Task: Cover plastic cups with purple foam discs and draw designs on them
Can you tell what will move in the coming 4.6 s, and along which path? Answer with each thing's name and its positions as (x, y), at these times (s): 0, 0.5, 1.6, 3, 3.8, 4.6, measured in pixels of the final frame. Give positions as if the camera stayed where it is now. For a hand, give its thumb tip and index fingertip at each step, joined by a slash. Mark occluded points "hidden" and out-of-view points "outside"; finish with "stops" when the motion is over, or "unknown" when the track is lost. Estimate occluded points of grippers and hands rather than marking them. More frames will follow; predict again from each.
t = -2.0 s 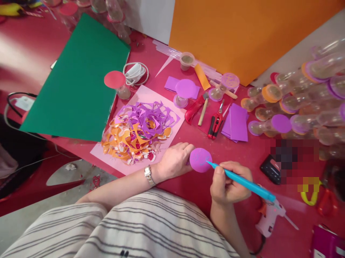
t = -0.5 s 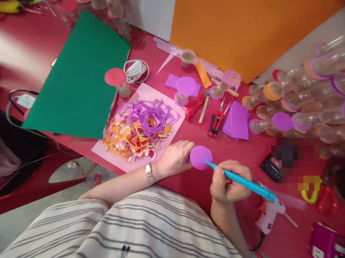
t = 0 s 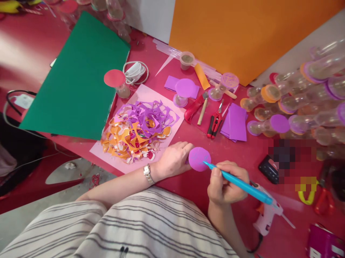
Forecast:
blue marker pen: (238, 183) (246, 185) (222, 157) (245, 181) (241, 189) (243, 185)
right hand: (215, 168)/(217, 168) (221, 169)/(224, 171) (204, 152)/(207, 144) (231, 170)/(231, 167) (224, 173)/(225, 172) (228, 170)/(231, 168)

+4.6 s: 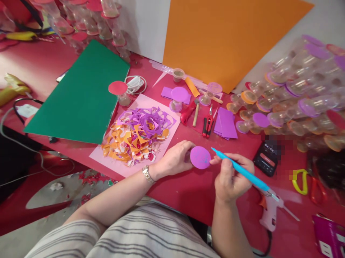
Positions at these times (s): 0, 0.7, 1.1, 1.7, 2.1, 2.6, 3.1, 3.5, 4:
blue marker pen: (240, 170) (231, 172) (237, 172) (241, 172) (229, 164) (230, 171) (240, 171) (227, 172) (223, 172)
left hand: (193, 163)/(195, 153) (194, 162)/(192, 156) (194, 162)/(192, 157) (193, 163)/(193, 157) (192, 163)/(193, 156) (192, 165)/(192, 157) (194, 165)/(196, 156) (195, 166)/(196, 158) (196, 166)/(194, 160)
right hand: (225, 158)/(227, 156) (213, 164)/(213, 165) (219, 164)/(218, 166) (221, 162)/(220, 166) (214, 158)/(213, 158) (215, 162)/(214, 164) (220, 162)/(221, 161) (208, 163)/(208, 163) (205, 164)/(204, 164)

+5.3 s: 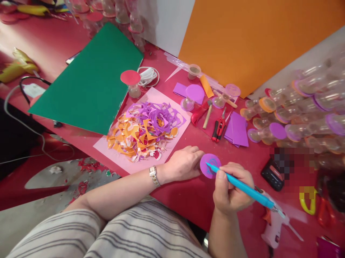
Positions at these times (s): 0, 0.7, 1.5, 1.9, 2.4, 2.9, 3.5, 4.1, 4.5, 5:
blue marker pen: (239, 185) (246, 190) (255, 188) (254, 187) (267, 184) (256, 171) (242, 166) (231, 166) stops
plastic cup topped with a purple foam disc: (210, 166) (210, 165) (205, 163) (206, 163) (206, 161) (201, 155) (201, 158) (205, 162) stops
left hand: (203, 170)/(201, 162) (202, 169)/(202, 162) (201, 167)/(200, 161) (201, 166)/(199, 160) (199, 166)/(198, 157) (199, 164)/(197, 153) (197, 165)/(195, 156) stops
right hand: (218, 171)/(218, 170) (225, 175)/(226, 175) (234, 172)/(235, 173) (233, 172)/(233, 171) (252, 170)/(253, 169) (249, 161)/(245, 155) (237, 157)/(235, 149) (224, 158)/(222, 150) stops

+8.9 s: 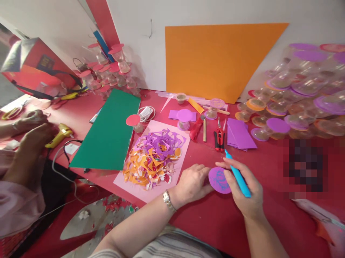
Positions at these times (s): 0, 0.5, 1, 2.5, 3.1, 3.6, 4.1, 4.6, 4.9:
blue marker pen: (238, 174) (239, 174) (237, 173) (241, 174) (231, 173) (230, 174) stops
right hand: (225, 172)/(223, 161) (227, 172)/(224, 162) (226, 172)/(222, 161) (226, 174)/(228, 159) (214, 178)/(219, 160) (210, 182)/(217, 160) (212, 179)/(216, 161) stops

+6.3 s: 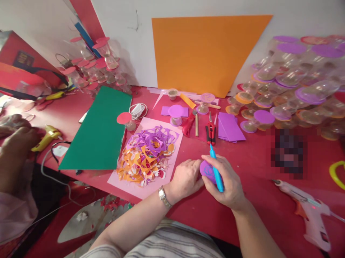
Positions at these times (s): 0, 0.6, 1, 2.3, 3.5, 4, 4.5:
blue marker pen: (217, 169) (215, 168) (215, 168) (215, 171) (214, 172) (216, 172) (224, 169)
right hand: (205, 174)/(204, 157) (201, 174)/(203, 157) (202, 175)/(203, 157) (203, 174)/(201, 158) (202, 176)/(201, 160) (203, 177)/(203, 160) (209, 176)/(214, 155)

